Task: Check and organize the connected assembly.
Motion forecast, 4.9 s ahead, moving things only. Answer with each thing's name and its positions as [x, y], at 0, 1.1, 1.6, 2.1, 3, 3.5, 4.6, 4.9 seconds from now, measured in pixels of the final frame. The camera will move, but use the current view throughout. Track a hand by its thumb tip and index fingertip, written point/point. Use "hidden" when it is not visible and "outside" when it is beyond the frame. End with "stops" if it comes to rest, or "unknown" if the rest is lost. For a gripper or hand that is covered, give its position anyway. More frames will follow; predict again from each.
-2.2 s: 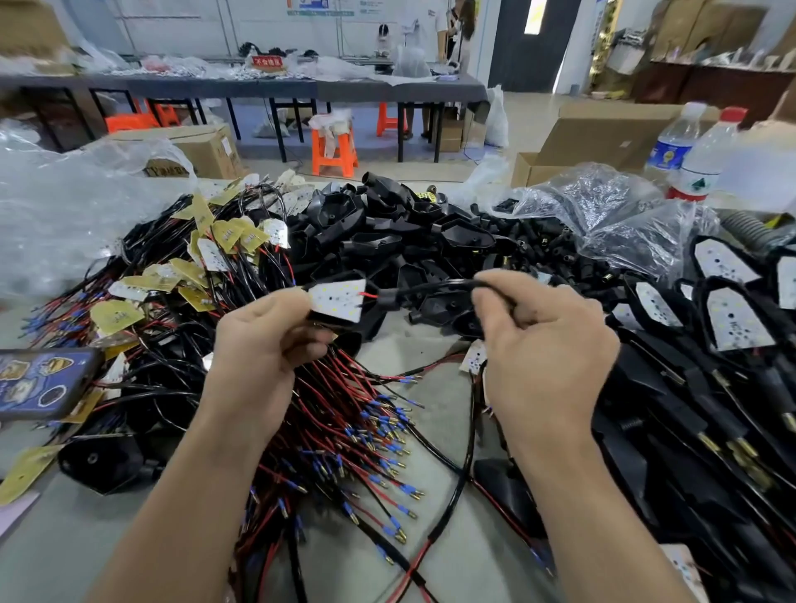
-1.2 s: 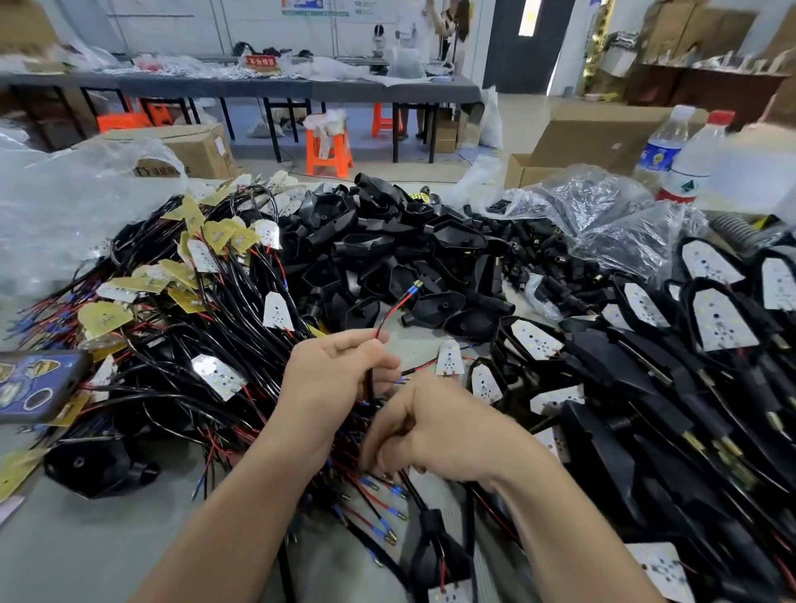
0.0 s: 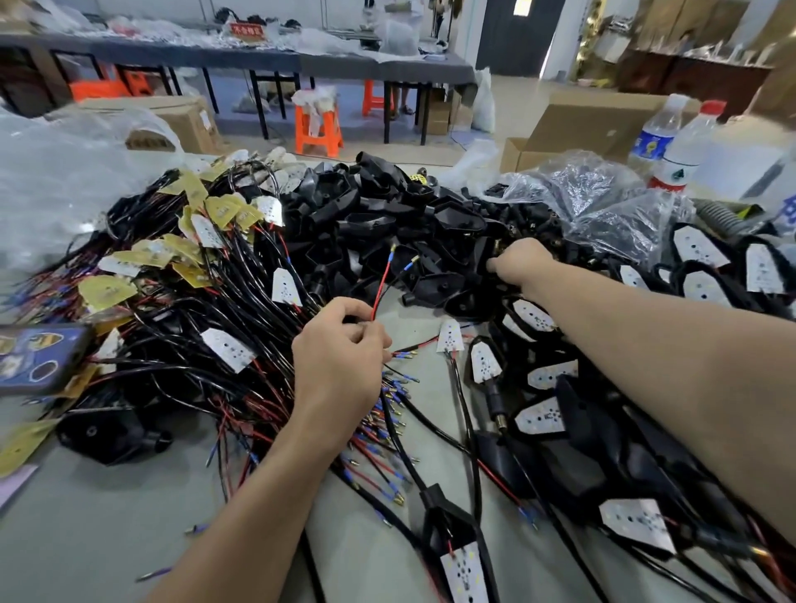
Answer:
black lamp housing with LED board and cable: [454, 545] [441, 551] [443, 556] [411, 557] [405, 564] [400, 568] [399, 551] [400, 553]
black connector stem with brass thread: hidden [448, 309] [436, 323] [431, 321] [453, 307] [447, 308] [429, 321] [427, 321]
left hand: [369, 320]/[377, 317] [400, 354]/[385, 347] [377, 327]/[369, 281] [408, 335]/[416, 316] [405, 328]/[415, 329] [389, 329]/[396, 325] [405, 338]/[414, 338] [406, 337]/[408, 342]
right hand: [484, 266]/[497, 273] [445, 319]/[439, 302] [429, 335]/[431, 313] [426, 335]/[428, 310] [448, 305]/[446, 307] [437, 316]/[446, 309] [428, 332]/[422, 322] [438, 311]/[421, 319]

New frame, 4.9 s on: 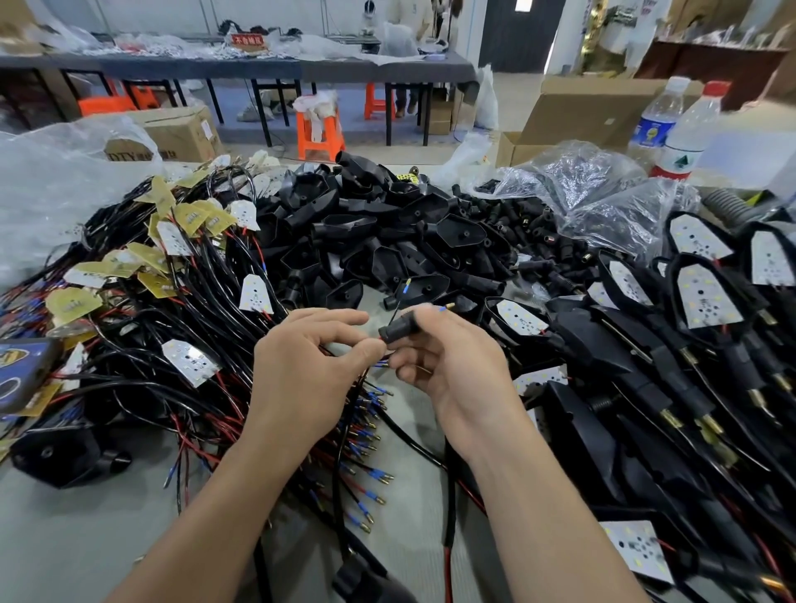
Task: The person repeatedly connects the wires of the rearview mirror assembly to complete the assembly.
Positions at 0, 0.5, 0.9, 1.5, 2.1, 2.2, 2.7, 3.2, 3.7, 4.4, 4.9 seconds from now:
black lamp housing with LED board and cable: [367, 584] [335, 590] [320, 532] [355, 590] [360, 587] [360, 586] [357, 580] [356, 577] [354, 580] [353, 581] [340, 532]
black connector stem with brass thread: [402, 327] [393, 351] [410, 339] [435, 330] [438, 328] [435, 329] [413, 334] [408, 333] [407, 327] [412, 330] [403, 341]
left hand: [381, 345]/[379, 351] [381, 315]/[406, 326] [359, 329]/[359, 304] [371, 339]/[382, 333] [370, 341]/[382, 330] [367, 339]/[377, 336] [384, 349]/[390, 337] [385, 341]/[385, 329] [378, 335]/[384, 305] [393, 341]/[396, 334] [384, 359]/[386, 371]
right hand: [414, 317]/[395, 326] [412, 311]/[373, 343] [435, 302]/[395, 311] [464, 303]/[420, 314] [465, 303]/[424, 318] [460, 304]/[421, 319] [439, 306]/[404, 321] [427, 305]/[411, 305] [422, 300]/[424, 317] [417, 307]/[410, 313] [404, 321]/[400, 321]

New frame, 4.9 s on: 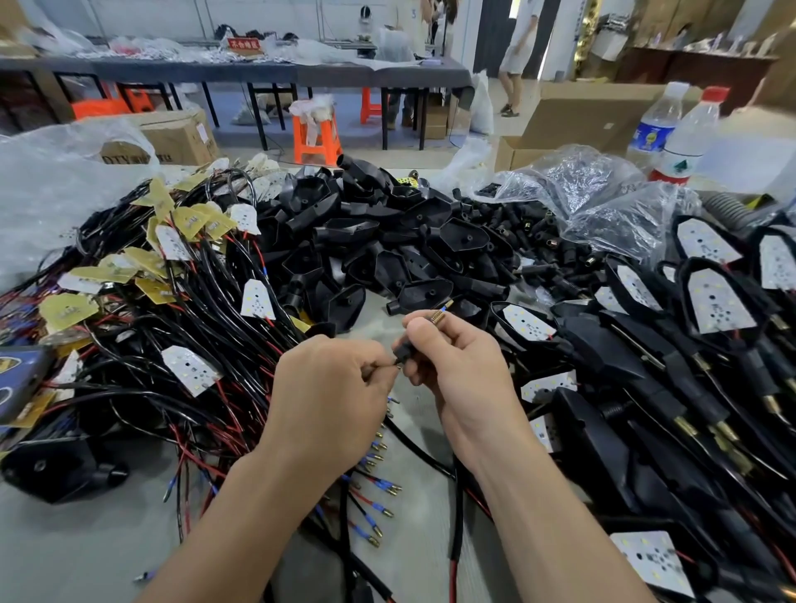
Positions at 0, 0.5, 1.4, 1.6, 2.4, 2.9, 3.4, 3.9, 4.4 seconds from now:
black lamp housing with LED board and cable: [346, 547] [349, 547] [360, 585] [356, 593] [373, 578] [344, 546] [340, 499] [359, 453] [376, 342]
black connector stem with brass thread: [408, 348] [410, 343] [409, 348] [407, 344] [438, 377] [410, 366] [407, 386] [394, 354] [452, 308]
left hand: [388, 366]/[391, 378] [402, 352]/[405, 357] [411, 363]/[406, 348] [403, 355]/[406, 350] [422, 397]/[417, 419] [406, 395]/[391, 417] [396, 415]/[380, 419] [400, 367]/[400, 352] [385, 361]/[390, 325]
right hand: [408, 327]/[405, 327] [413, 321]/[435, 324] [404, 331]/[428, 332] [433, 303]/[419, 329] [533, 290]/[509, 301] [547, 281]/[517, 287] [476, 302]/[463, 300] [406, 339]/[400, 325] [459, 309]/[467, 287]

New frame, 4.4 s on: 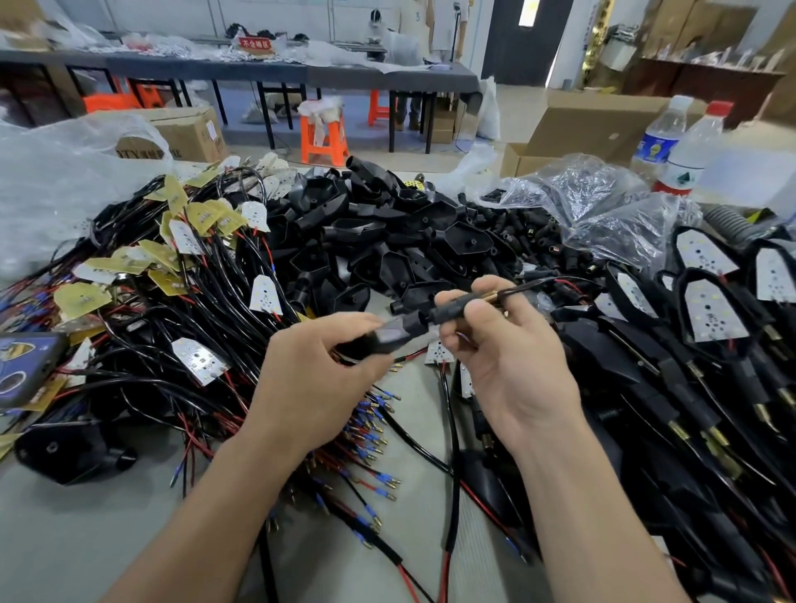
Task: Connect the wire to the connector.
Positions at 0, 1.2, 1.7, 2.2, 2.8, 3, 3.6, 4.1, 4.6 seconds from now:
black lamp housing with LED board and cable: [379, 338] [348, 310] [305, 293] [262, 275] [480, 258] [656, 246] [674, 315] stops
black connector stem with brass thread: [454, 308] [408, 322] [370, 300] [331, 271] [557, 261] [722, 289] [709, 344] [698, 387] [698, 387]
left hand: [387, 358]/[393, 322] [338, 333]/[345, 251] [280, 288]/[298, 270] [242, 278]/[242, 267] [459, 248]/[473, 255] [639, 278]/[627, 250] [579, 352]/[631, 299] [336, 309]/[345, 284] [288, 320]/[280, 285]
right hand: [461, 309]/[470, 288] [408, 325]/[419, 323] [395, 304]/[360, 326] [384, 281]/[366, 254] [679, 263]/[625, 253] outside/[789, 319] [605, 382]/[569, 339] [372, 340]/[338, 311] [299, 311]/[299, 316]

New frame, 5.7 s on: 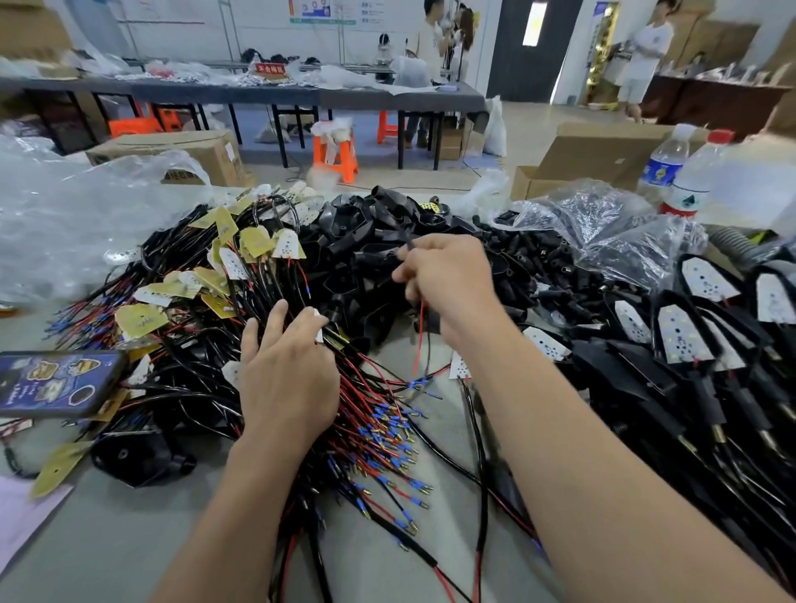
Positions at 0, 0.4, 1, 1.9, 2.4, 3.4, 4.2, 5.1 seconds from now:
white LED board with black cable: [417, 255] [474, 280] [499, 288] [514, 289] [577, 300] [588, 338] [581, 351] [572, 375]
black plastic lamp housing: hidden hidden [385, 321] [412, 349] [436, 356] [401, 358] [423, 365] [418, 371]
left hand: [313, 341]/[319, 309] [431, 379]/[445, 385] [373, 318]/[360, 331] [395, 364]/[419, 367] [419, 370]/[420, 352] [384, 364]/[381, 386] [424, 372]/[424, 367] [402, 370]/[415, 356]
right hand: [413, 263]/[397, 261] [449, 319]/[441, 309] [447, 349]/[438, 353] [449, 343]/[459, 331] [468, 333]/[476, 331] [470, 336]/[476, 334] [461, 339]/[466, 335] [462, 338]/[459, 332]

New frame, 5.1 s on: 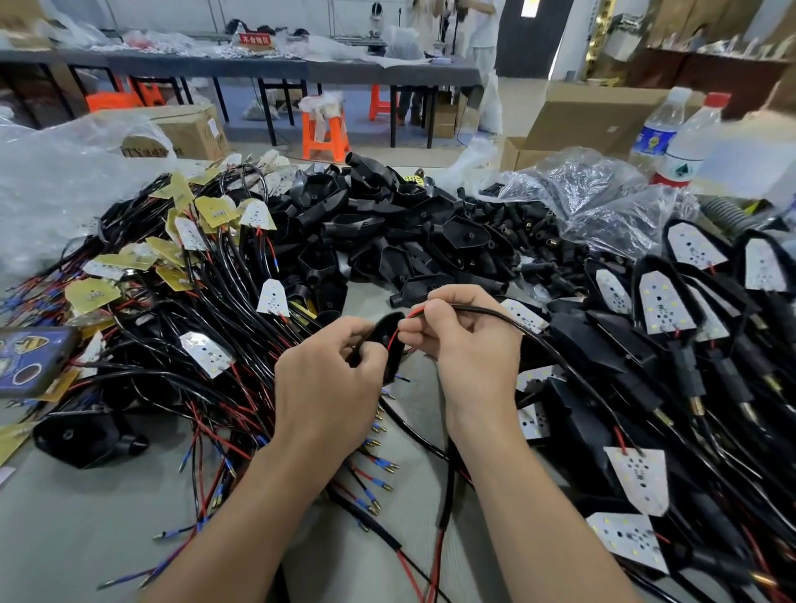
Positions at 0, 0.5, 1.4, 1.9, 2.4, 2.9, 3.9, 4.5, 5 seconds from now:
white LED board with black cable: [547, 346] [540, 348] [524, 351] [507, 351] [463, 312] [439, 344] [386, 340] [384, 321] [363, 321]
black plastic lamp housing: [386, 344] [392, 350] [410, 316] [413, 311] [456, 307] [479, 303] [340, 303] [333, 289] [284, 271]
left hand: [368, 343]/[383, 329] [377, 334]/[402, 303] [385, 331]/[401, 312] [364, 318]/[366, 314] [285, 298]/[294, 274] [368, 371]/[387, 376] [345, 309]/[349, 287] [319, 287]/[339, 275] [265, 277]/[287, 264]
right hand: [433, 309]/[429, 302] [411, 325]/[409, 313] [390, 335]/[395, 332] [392, 340]/[386, 304] [437, 346]/[423, 319] [462, 294]/[449, 298] [380, 355]/[385, 338] [389, 329]/[377, 339] [388, 338]/[380, 353]

